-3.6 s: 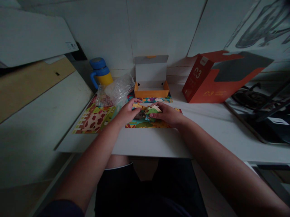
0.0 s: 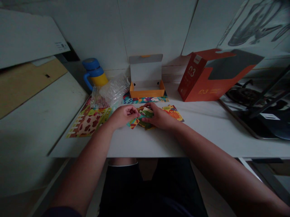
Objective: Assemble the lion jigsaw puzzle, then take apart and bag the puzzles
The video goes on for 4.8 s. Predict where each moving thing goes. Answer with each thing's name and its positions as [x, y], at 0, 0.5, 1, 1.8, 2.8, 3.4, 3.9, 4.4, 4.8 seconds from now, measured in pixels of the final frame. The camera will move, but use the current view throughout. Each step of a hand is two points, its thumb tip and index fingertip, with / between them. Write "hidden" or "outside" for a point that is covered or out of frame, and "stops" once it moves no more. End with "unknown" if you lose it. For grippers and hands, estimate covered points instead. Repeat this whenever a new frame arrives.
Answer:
stack of colorful jigsaw pieces: [146, 113] [143, 115] [147, 107] hidden [159, 110] [158, 110] [158, 111] [158, 109] [159, 108]
orange lion jigsaw section: [172, 113] [172, 113] [172, 113] [172, 113] [157, 121] stops
yellow jigsaw pieces: hidden hidden [149, 122] [149, 122] [138, 121] [137, 119] [138, 122] stops
left hand: [141, 115]/[137, 115] [142, 109]/[140, 108] [134, 102]/[135, 102] [146, 114]/[144, 107] [137, 126]/[133, 113] [137, 114]/[131, 111] [137, 133]/[136, 122] [138, 135]/[138, 122] [137, 132]/[137, 119]
right hand: [142, 120]/[143, 108] [144, 111]/[141, 110] [145, 113]/[148, 100] unknown

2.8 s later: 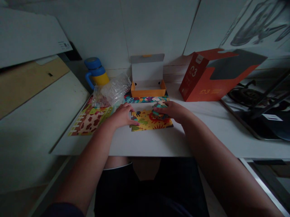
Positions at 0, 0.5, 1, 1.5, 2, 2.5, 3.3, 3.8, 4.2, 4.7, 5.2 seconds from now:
stack of colorful jigsaw pieces: [160, 110] [160, 109] [159, 110] [160, 109] [161, 108] [157, 109] [153, 107] [151, 115] [151, 115] [157, 107] [157, 106]
yellow jigsaw pieces: [140, 121] [138, 118] [139, 121] [140, 123] [141, 122] [136, 115] [136, 115] [133, 113] [133, 110] [139, 112] [142, 115]
left hand: [138, 125]/[134, 112] [138, 113]/[132, 110] [138, 132]/[137, 121] [139, 134]/[139, 122] [138, 131]/[138, 119] [135, 119]/[134, 111] [137, 119]/[138, 111] [136, 115]/[136, 111] [136, 111]/[133, 103] [144, 114]/[140, 106] [147, 122]/[145, 112]
right hand: [153, 110]/[156, 109] [153, 110]/[156, 110] [153, 111]/[155, 109] [153, 111]/[155, 110] [154, 108]/[155, 107] [150, 110]/[154, 109] [150, 102]/[148, 104] [145, 110]/[145, 114] [146, 112]/[143, 112] [151, 100]/[151, 104] [152, 100]/[151, 103]

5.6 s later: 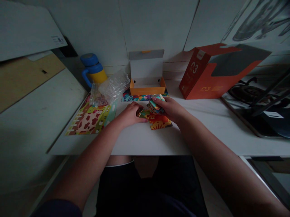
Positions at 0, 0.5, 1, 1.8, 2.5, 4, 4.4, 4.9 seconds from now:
stack of colorful jigsaw pieces: [157, 104] [162, 101] [158, 105] [155, 108] [151, 111] [155, 107] [153, 105] [144, 113]
orange lion jigsaw section: [159, 121] [159, 121] [154, 121] [147, 124] stops
yellow jigsaw pieces: [142, 113] [139, 111] [137, 111] [137, 112] [135, 107] [139, 113] [138, 112] [136, 113]
left hand: [147, 121]/[144, 110] [143, 118]/[138, 108] [142, 118]/[139, 108] [142, 119]/[138, 109] [139, 112]/[136, 104] [142, 121]/[142, 109] [142, 119]/[142, 107] [142, 122]/[144, 104]
right hand: [152, 98]/[151, 101] [156, 98]/[157, 101] [151, 103]/[153, 105] [147, 107]/[151, 107] [144, 107]/[146, 109] [148, 103]/[150, 106] [148, 103]/[148, 103] [140, 118]/[143, 108]

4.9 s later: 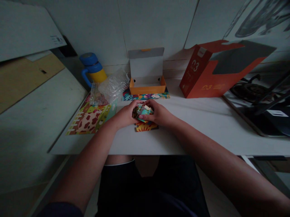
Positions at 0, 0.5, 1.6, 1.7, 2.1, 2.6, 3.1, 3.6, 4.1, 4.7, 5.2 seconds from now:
stack of colorful jigsaw pieces: [144, 112] [147, 110] [148, 107] [149, 104] [149, 105] [150, 104] [159, 99] stops
orange lion jigsaw section: [146, 125] [146, 125] [146, 125] [146, 125] [146, 125] [146, 125] [147, 120] [143, 120] [145, 118] [146, 117] [144, 112]
left hand: [142, 121]/[144, 104] [143, 122]/[140, 104] [133, 109]/[132, 103] [134, 109]/[133, 105] [141, 114]/[141, 110] [142, 111]/[140, 105] [144, 132]/[141, 120] [141, 129]/[141, 117] [142, 118]/[140, 115] [145, 116]/[142, 109] [145, 117]/[140, 108]
right hand: [140, 117]/[143, 107] [143, 110]/[148, 104] [144, 114]/[147, 100] [145, 111]/[148, 98] [146, 108]/[147, 97] [146, 111]/[148, 97] [152, 102]/[160, 92] stops

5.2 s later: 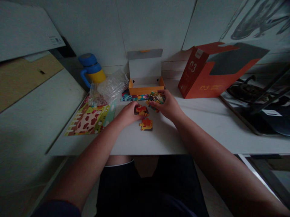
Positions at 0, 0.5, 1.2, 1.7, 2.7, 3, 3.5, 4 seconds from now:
orange lion jigsaw section: [143, 113] [140, 109] [147, 124] [146, 124] [147, 126] [146, 127] [145, 126] [139, 116]
left hand: [144, 117]/[140, 108] [143, 114]/[140, 105] [148, 135]/[150, 119] [147, 135]/[145, 121] [147, 138]/[149, 121] [146, 138]/[147, 122] [147, 137]/[146, 122] [142, 124]/[140, 111]

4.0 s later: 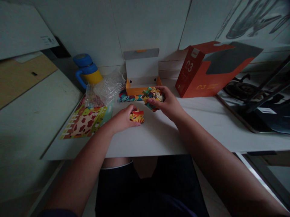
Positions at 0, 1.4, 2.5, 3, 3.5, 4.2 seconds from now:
stack of colorful jigsaw pieces: [153, 98] [142, 112] [144, 109] [145, 110] [146, 110] [151, 102]
left hand: [140, 124]/[137, 112] [139, 106]/[141, 101] [138, 105]/[141, 101] [116, 99]/[113, 93] [108, 96]/[103, 90] [79, 94]/[89, 93]
right hand: [148, 102]/[151, 90] [139, 122]/[139, 103] [140, 119]/[140, 105] [142, 120]/[142, 106] [142, 120]/[142, 106] [151, 111]/[150, 96]

